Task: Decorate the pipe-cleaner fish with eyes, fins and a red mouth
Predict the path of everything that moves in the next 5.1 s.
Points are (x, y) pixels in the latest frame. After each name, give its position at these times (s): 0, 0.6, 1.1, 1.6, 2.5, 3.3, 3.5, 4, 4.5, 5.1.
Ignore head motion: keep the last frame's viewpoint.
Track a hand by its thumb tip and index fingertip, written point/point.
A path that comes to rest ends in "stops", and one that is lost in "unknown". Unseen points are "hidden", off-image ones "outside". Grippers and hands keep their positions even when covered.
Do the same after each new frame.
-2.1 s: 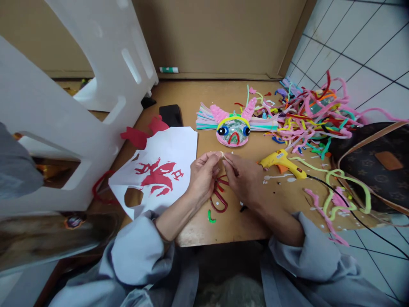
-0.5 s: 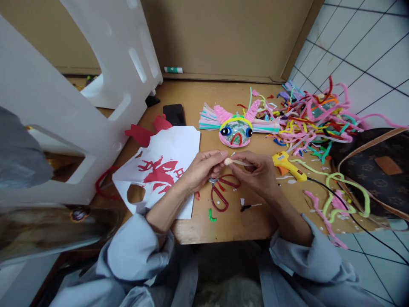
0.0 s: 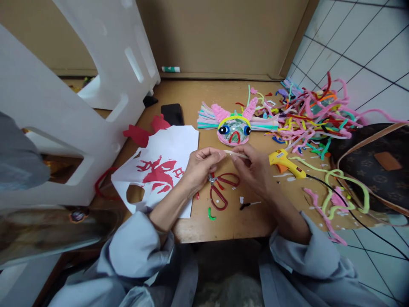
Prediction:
right hand: (231, 157)/(230, 157) (227, 161)/(225, 161) (228, 161)/(223, 163) (228, 161)/(222, 158) (229, 160)/(226, 167) (228, 160)/(228, 162) (229, 159)/(227, 158) (228, 161)/(223, 160) (231, 158)/(225, 154) (228, 161)/(224, 163)

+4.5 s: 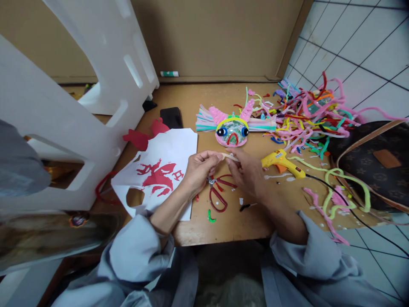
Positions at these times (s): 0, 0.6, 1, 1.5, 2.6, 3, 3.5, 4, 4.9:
right hand: (229, 159)/(223, 155) (226, 162)/(223, 165) (229, 156)/(225, 156) (225, 154)/(221, 152) (223, 155)/(224, 161) (224, 157)/(221, 163) (223, 158)/(220, 157) (224, 157)/(220, 155) (230, 153)/(228, 159)

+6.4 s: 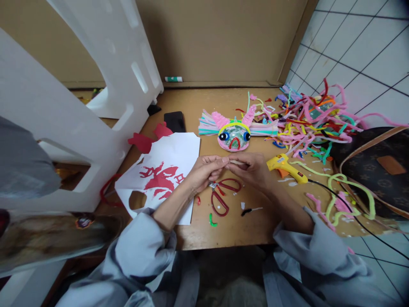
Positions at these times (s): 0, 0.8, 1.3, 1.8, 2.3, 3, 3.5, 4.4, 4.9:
small cream pipe-cleaner piece: (233, 161) (223, 157) (225, 162) (227, 162) (233, 162) (228, 158) (226, 160) (232, 159) (227, 156)
left hand: (232, 160)/(224, 169) (227, 155)/(221, 163) (226, 156)/(218, 168) (228, 156)/(220, 169) (232, 158)/(226, 168) (229, 158)/(226, 163) (226, 157)/(224, 164) (230, 157)/(227, 166) (227, 156)/(223, 160)
right hand: (226, 165)/(223, 166) (226, 163)/(224, 170) (224, 164)/(222, 169) (224, 163)/(224, 164) (227, 166)/(227, 163) (233, 159)/(232, 164) (225, 163)/(223, 162) (227, 161)/(223, 160) (233, 158)/(230, 163)

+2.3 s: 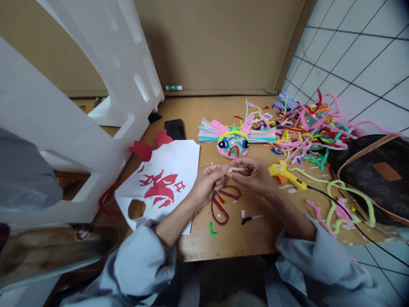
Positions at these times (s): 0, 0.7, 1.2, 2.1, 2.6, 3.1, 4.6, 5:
small cream pipe-cleaner piece: (233, 170) (227, 166) (225, 167) (232, 167) (227, 164) (224, 162) (225, 170) (226, 170)
left hand: (231, 167)/(225, 176) (228, 166)/(225, 171) (226, 166)/(223, 171) (229, 165)/(227, 174) (226, 164)/(222, 168) (222, 162)/(218, 167) (228, 166)/(221, 177) (226, 167)/(220, 176)
right hand: (227, 174)/(227, 170) (232, 167)/(231, 172) (224, 170)/(222, 169) (226, 169)/(222, 168) (232, 166)/(229, 171) (232, 167)/(226, 170) (224, 173)/(225, 173) (224, 170)/(221, 170)

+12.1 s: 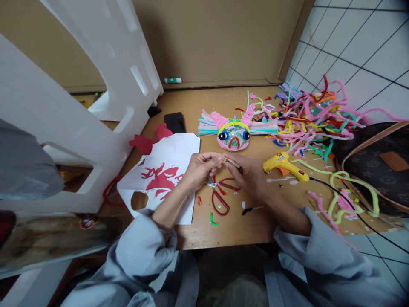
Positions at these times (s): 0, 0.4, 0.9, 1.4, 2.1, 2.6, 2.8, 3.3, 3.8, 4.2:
right hand: (227, 162)/(220, 163) (230, 159)/(228, 164) (229, 163)/(228, 171) (230, 157)/(231, 160) (224, 165)/(222, 166) (225, 165)/(226, 171) (227, 162)/(228, 167) (230, 159)/(228, 164) (230, 159)/(225, 165) (229, 161)/(229, 167)

